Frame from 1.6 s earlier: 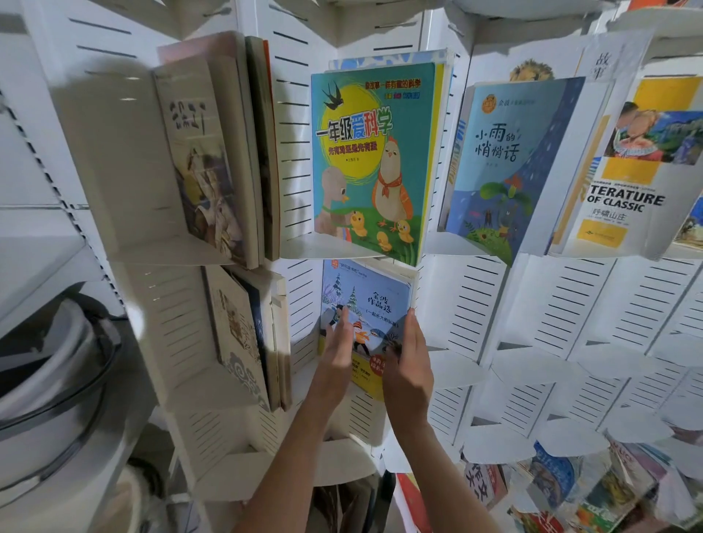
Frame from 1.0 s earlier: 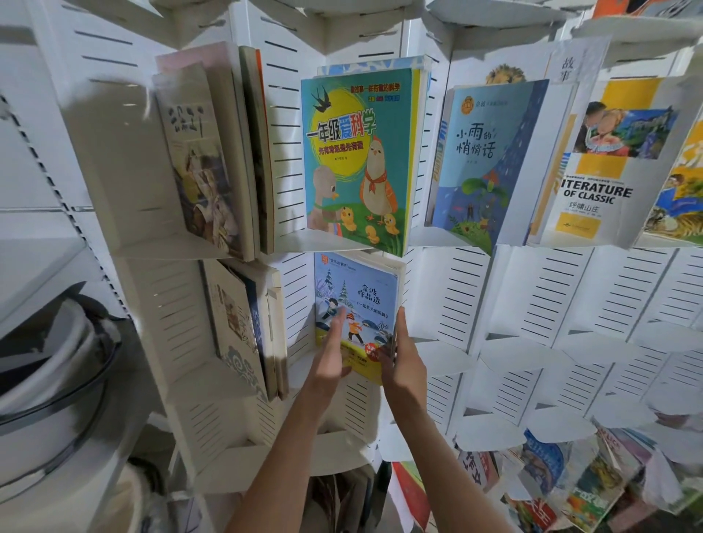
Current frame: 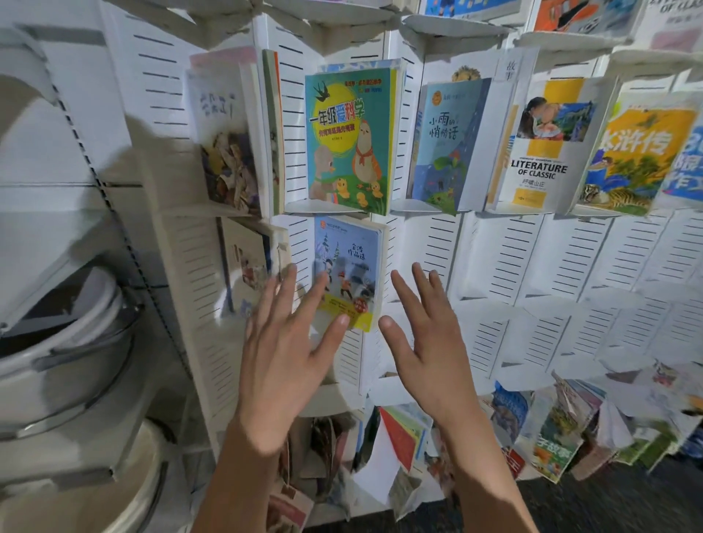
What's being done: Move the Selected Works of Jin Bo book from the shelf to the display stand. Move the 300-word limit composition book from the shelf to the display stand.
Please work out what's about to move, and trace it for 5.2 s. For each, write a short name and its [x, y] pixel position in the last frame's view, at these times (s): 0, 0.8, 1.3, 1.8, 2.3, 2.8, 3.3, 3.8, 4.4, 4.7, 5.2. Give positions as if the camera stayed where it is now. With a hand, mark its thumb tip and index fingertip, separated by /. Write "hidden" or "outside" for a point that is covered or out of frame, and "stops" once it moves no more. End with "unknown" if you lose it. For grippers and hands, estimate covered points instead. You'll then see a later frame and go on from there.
left hand: [341, 315]/[321, 265] outside unknown
right hand: [386, 314]/[393, 268] outside unknown

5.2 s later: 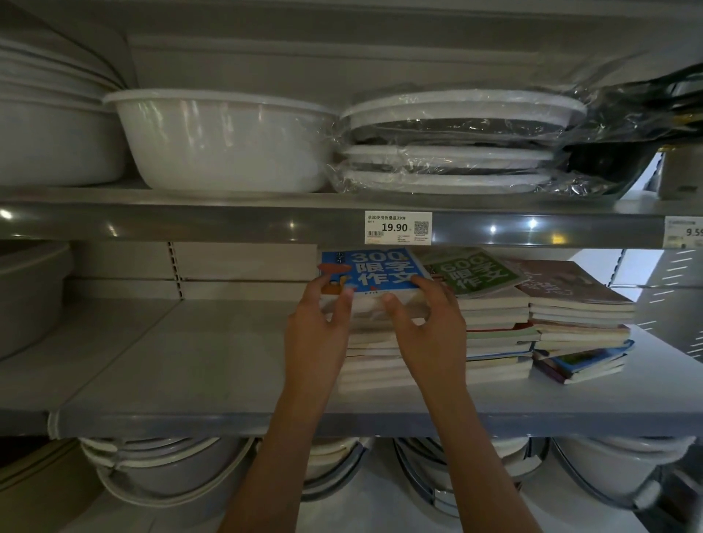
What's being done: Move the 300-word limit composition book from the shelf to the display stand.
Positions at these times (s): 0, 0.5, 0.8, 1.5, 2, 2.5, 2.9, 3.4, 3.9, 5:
blue and white 300-word composition book: [371, 273] [371, 277] [374, 278] [379, 304] [410, 388] outside outside hidden hidden outside
left hand: [346, 285]/[336, 271] [347, 289]/[339, 285] [347, 296]/[341, 286] [337, 353]/[326, 321] [355, 503]/[314, 410] outside unknown
right hand: [387, 294]/[410, 275] [395, 288]/[410, 277] [401, 299]/[413, 278] [409, 357]/[445, 305] outside/[498, 457] outside unknown

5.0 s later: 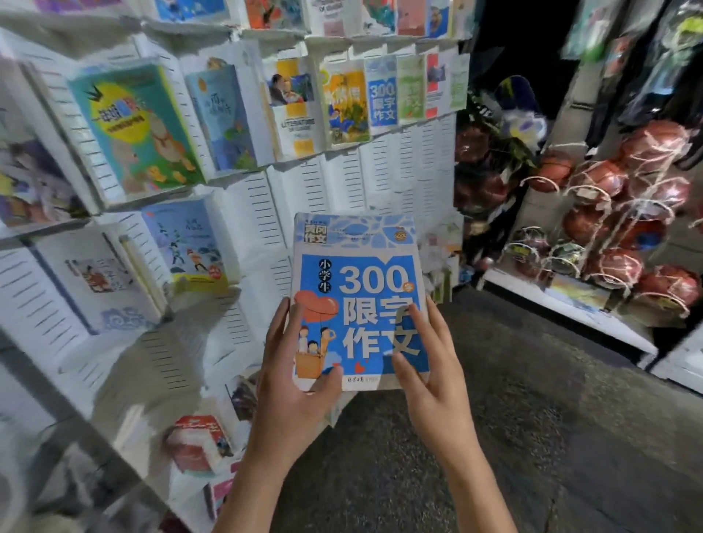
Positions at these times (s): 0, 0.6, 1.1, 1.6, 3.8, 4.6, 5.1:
blue and white 300-word composition book: [357, 301] [301, 236] [284, 227] [278, 219] [265, 216] stops
left hand: [332, 367]/[302, 304] [289, 273]/[267, 237] [278, 256]/[258, 229] [291, 242]/[256, 230] [280, 232]/[261, 218] [282, 246]/[274, 228] [286, 213]/[264, 217]
right hand: [396, 348]/[413, 299] [321, 250]/[330, 220] [305, 237]/[303, 213] [302, 221]/[299, 200] [283, 215]/[286, 193] [288, 220]/[290, 211] [297, 211]/[297, 197]

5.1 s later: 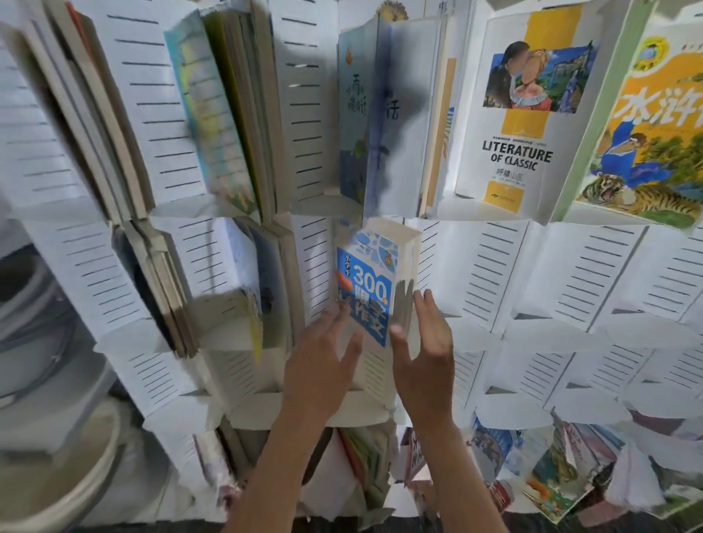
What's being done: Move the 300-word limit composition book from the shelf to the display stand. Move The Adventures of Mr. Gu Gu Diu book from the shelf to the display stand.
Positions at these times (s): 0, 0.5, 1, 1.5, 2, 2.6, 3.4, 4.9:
left hand: [359, 328]/[346, 298] [253, 381]/[234, 322] outside unknown
right hand: [397, 320]/[418, 292] [316, 364]/[335, 298] outside unknown

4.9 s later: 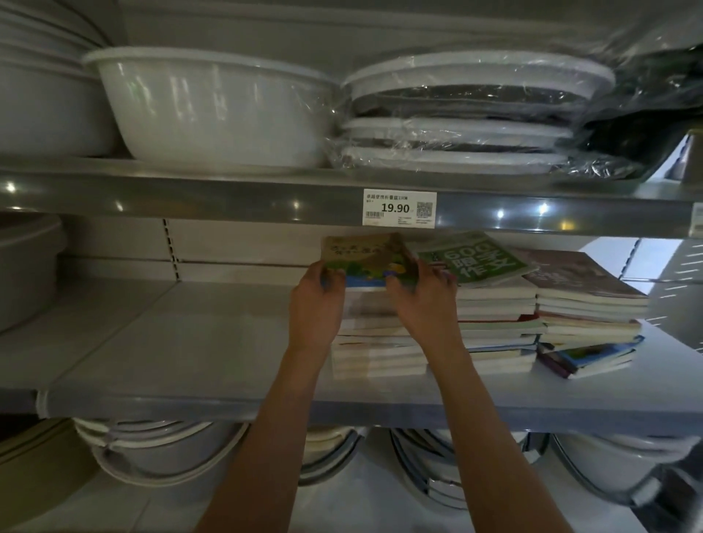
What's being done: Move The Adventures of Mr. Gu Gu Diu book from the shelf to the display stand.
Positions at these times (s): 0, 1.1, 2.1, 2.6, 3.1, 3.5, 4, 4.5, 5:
tan Mr. Gu Gu Diu picture book: [369, 260] [363, 270] [351, 311] [376, 393] outside outside hidden outside outside
left hand: [334, 271]/[338, 263] [349, 278]/[342, 267] [313, 359]/[297, 307] [332, 446]/[303, 385] outside unknown
right hand: [390, 273]/[403, 260] [395, 282]/[408, 276] [383, 351]/[389, 337] [427, 462]/[452, 409] outside unknown

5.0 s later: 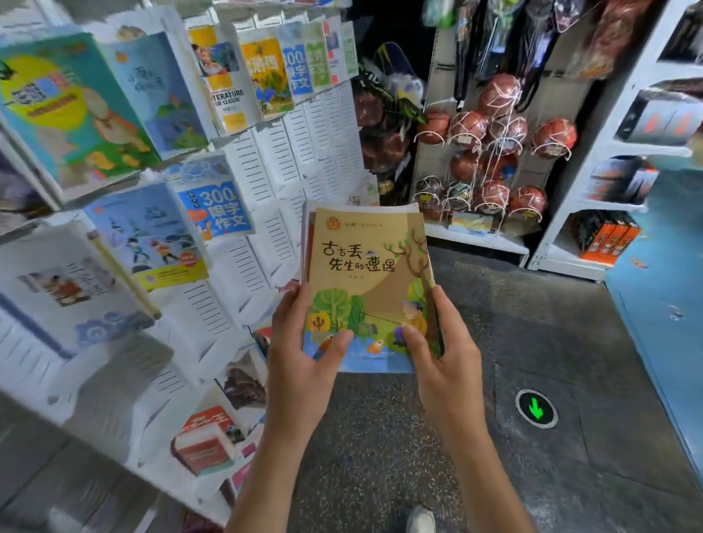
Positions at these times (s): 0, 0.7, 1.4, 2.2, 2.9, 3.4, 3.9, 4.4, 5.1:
tan Mr. Gu Gu Diu picture book: [367, 288] [378, 186] [312, 161] [281, 161] [266, 168] [262, 169] [262, 166] [265, 162] [287, 130]
left hand: [344, 329]/[309, 278] [371, 209]/[344, 185] [306, 176]/[289, 155] [277, 172]/[261, 170] [267, 169]/[262, 170] [260, 165]/[253, 174] [263, 158]/[255, 162] [267, 164]/[257, 163] [299, 136]/[275, 137]
right hand: [405, 326]/[430, 282] [398, 201]/[405, 176] [325, 168]/[329, 150] [294, 168]/[293, 148] [280, 173]/[277, 158] [280, 184]/[277, 158] [275, 179]/[272, 155] [281, 161]/[272, 154] [298, 140]/[284, 130]

